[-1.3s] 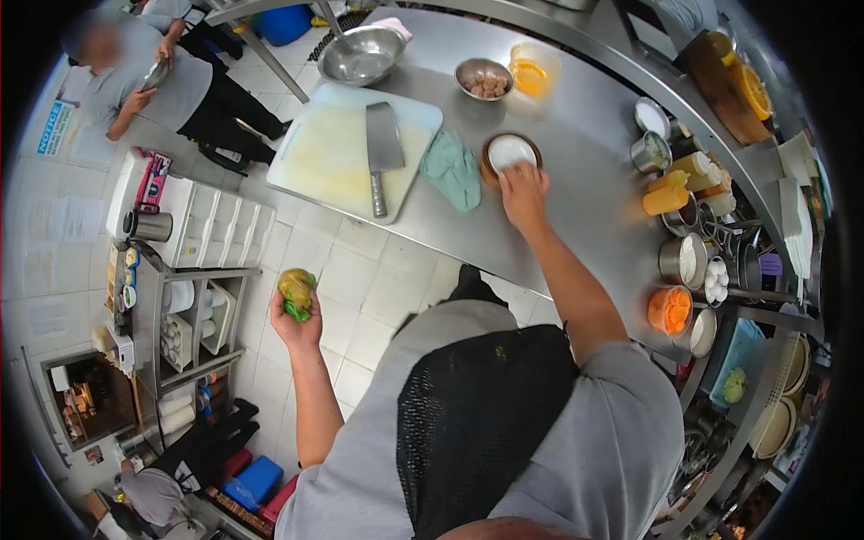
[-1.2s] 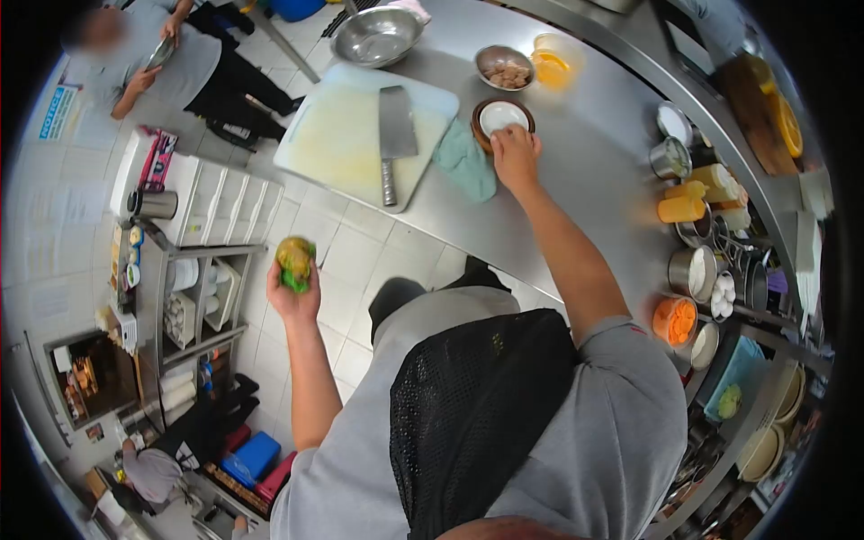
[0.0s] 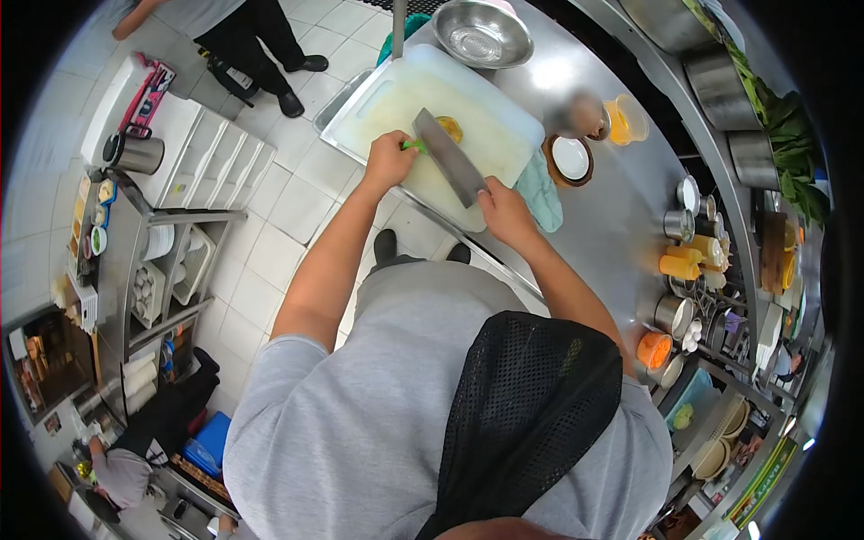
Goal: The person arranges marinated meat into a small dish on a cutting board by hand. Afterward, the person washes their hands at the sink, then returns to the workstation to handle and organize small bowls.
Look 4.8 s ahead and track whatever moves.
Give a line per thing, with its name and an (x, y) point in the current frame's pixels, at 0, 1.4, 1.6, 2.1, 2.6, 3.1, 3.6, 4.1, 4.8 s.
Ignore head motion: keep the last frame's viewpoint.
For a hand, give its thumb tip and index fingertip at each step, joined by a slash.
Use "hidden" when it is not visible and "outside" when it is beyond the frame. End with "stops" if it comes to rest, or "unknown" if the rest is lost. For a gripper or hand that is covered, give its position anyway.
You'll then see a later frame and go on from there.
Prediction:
small round bamboo steamer: (568, 161) (568, 161) (568, 161) (568, 161) (568, 161) (572, 163) (462, 145) (432, 154) (432, 154)
small white dish: (571, 158) (571, 158) (571, 158) (571, 158) (571, 158) (576, 161) (462, 140) (432, 148) (432, 148)
steel cleaver: (454, 162) (540, 191) (522, 175) (482, 150) (481, 183) stops
small green plastic bag: (440, 132) (437, 138) (446, 144) (403, 132) (386, 124) (364, 128) (358, 124) (417, 121) (438, 138)
orange marinated meat: (447, 130) (447, 130) (437, 129) (411, 127) (404, 117) (383, 119) (369, 115) (414, 110) (427, 127)
left hand: (416, 145)/(411, 141) (414, 93)/(399, 65) (450, 156)/(458, 125) (414, 114)/(418, 110) (396, 105)/(405, 105) (368, 104)/(376, 105) (354, 97)/(366, 100) (422, 102)/(420, 91) (437, 144)/(446, 121)
right hand: (481, 189)/(486, 190) (545, 221)/(546, 230) (525, 208)/(526, 214) (479, 197)/(477, 174) (622, 172)/(619, 177) (588, 170)/(590, 176) (492, 139)/(494, 135) (438, 109)/(436, 102) unknown

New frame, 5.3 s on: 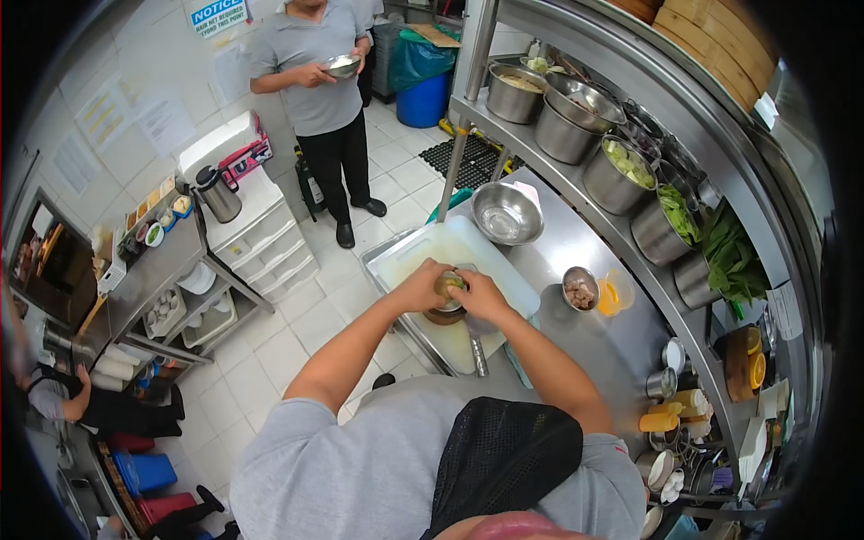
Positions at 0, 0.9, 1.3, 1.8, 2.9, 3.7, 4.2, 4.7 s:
small green plastic bag: (450, 283) (448, 288) (446, 289) (449, 285) (447, 285) (446, 278) (434, 268) (436, 275)
left hand: (446, 295)/(452, 266) (435, 278)/(436, 276) (441, 275)/(441, 274) (447, 284)/(452, 271) (438, 286)/(439, 278) (443, 280)/(442, 274) (434, 269)/(431, 261) (431, 252)/(441, 259)

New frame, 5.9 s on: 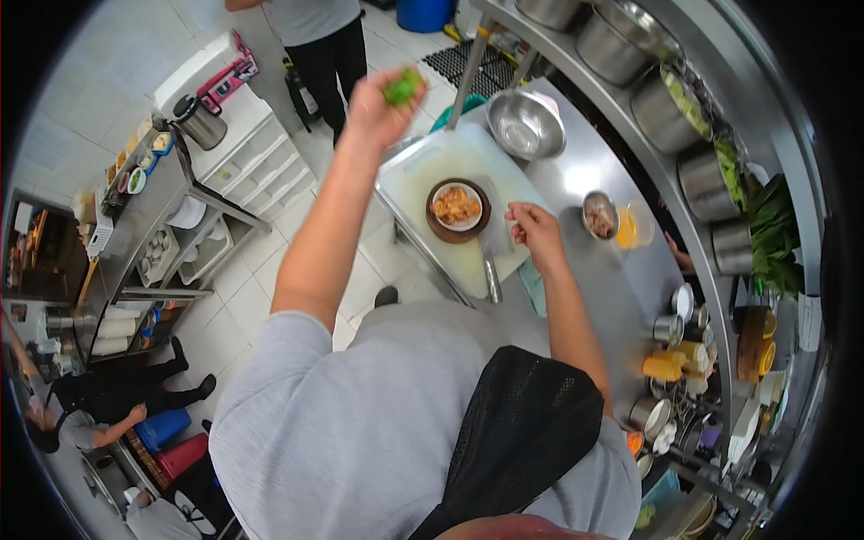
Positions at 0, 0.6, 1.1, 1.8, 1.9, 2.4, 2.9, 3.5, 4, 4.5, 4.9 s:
left hand: (395, 66)/(410, 65) (419, 157)/(409, 142) (449, 226)/(464, 196) (451, 221)/(463, 194) (451, 219)/(462, 195) (446, 215)/(460, 196) (445, 212)/(450, 194) (461, 205)/(467, 187) (459, 200)/(462, 188) (460, 186)/(458, 183) (465, 184)/(461, 184)
right hand: (516, 207)/(509, 209) (493, 215)/(492, 209) (462, 226)/(470, 193) (469, 220)/(475, 201) (469, 220)/(474, 201) (469, 216)/(476, 203) (475, 205)/(480, 197) (473, 196)/(475, 185) (466, 197)/(469, 189) (473, 195)/(473, 182) (469, 203)/(471, 184)

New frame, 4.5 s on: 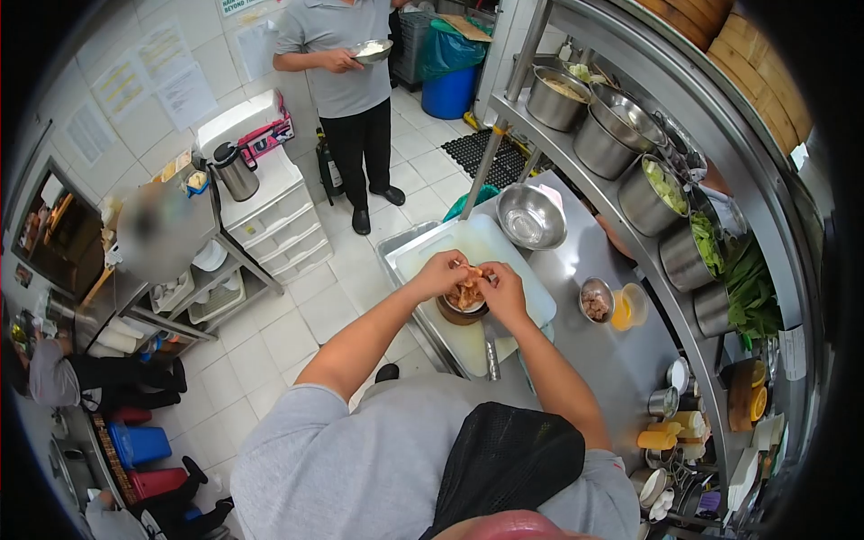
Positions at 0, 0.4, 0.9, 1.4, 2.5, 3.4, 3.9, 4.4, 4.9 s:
left hand: (469, 271)/(467, 268) (473, 270)/(470, 269) (473, 273)/(472, 271) (471, 274)/(469, 273) (456, 257)/(452, 255) (459, 251)/(449, 247) (461, 282)/(464, 270) (459, 283)/(462, 272) (445, 271)/(441, 261)
right hand: (480, 280)/(481, 268) (476, 287)/(479, 270) (479, 280)/(482, 274) (472, 281)/(478, 282) (496, 282)/(502, 279) (495, 285)/(498, 278) (477, 307)/(481, 297) (487, 301)/(491, 295) (576, 254)/(558, 264)

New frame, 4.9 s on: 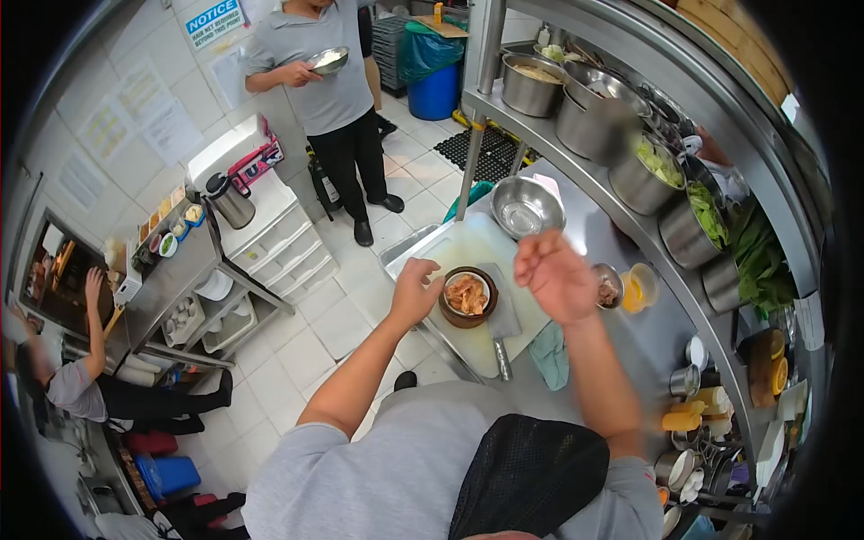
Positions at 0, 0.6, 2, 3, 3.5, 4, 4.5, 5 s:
left hand: (442, 277)/(437, 267) (424, 277)/(419, 271) (166, 288)/(173, 235) (206, 296)/(248, 252) (598, 99)/outside (655, 152)/(664, 49) (307, 313)/(298, 307) (337, 400)/(333, 403)
right hand: (566, 246)/(549, 259) (757, 315)/(699, 325) (607, 65)/(606, 66) (606, 94)/(606, 89) (597, 63)/(602, 57) (603, 88)/(607, 82) (611, 104)/(602, 95) (609, 107)/(611, 104)

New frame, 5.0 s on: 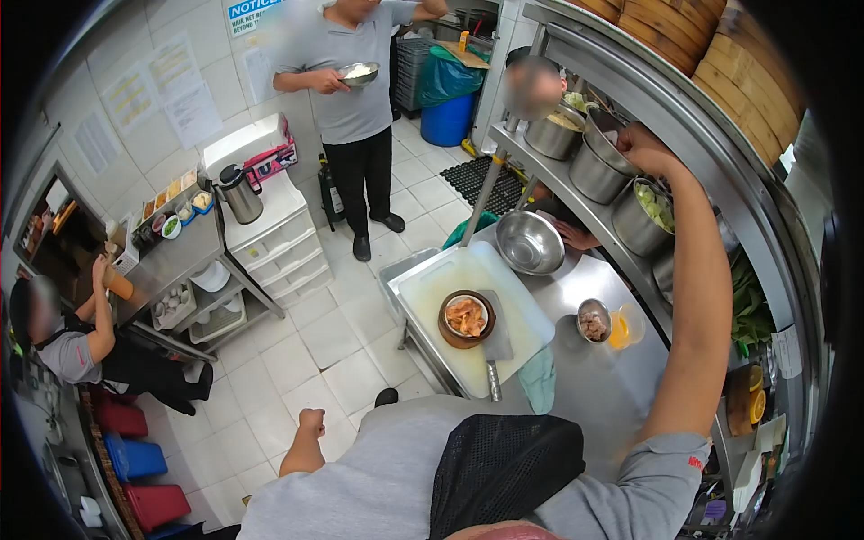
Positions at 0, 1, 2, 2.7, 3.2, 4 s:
red chili strips: hidden hidden (628, 133) (639, 140) (648, 146) (542, 233)
left hand: (323, 406)/(319, 409) (239, 241)/(187, 182) (376, 319)/(372, 304) (394, 311)/(391, 295) (390, 306)/(386, 291) (386, 307)/(382, 293)
right hand: (620, 156)/(622, 154) (621, 133)/(632, 133) (631, 119)/(631, 119) (643, 128)/(640, 132) (649, 147)/(644, 150) (546, 235)/(547, 240)

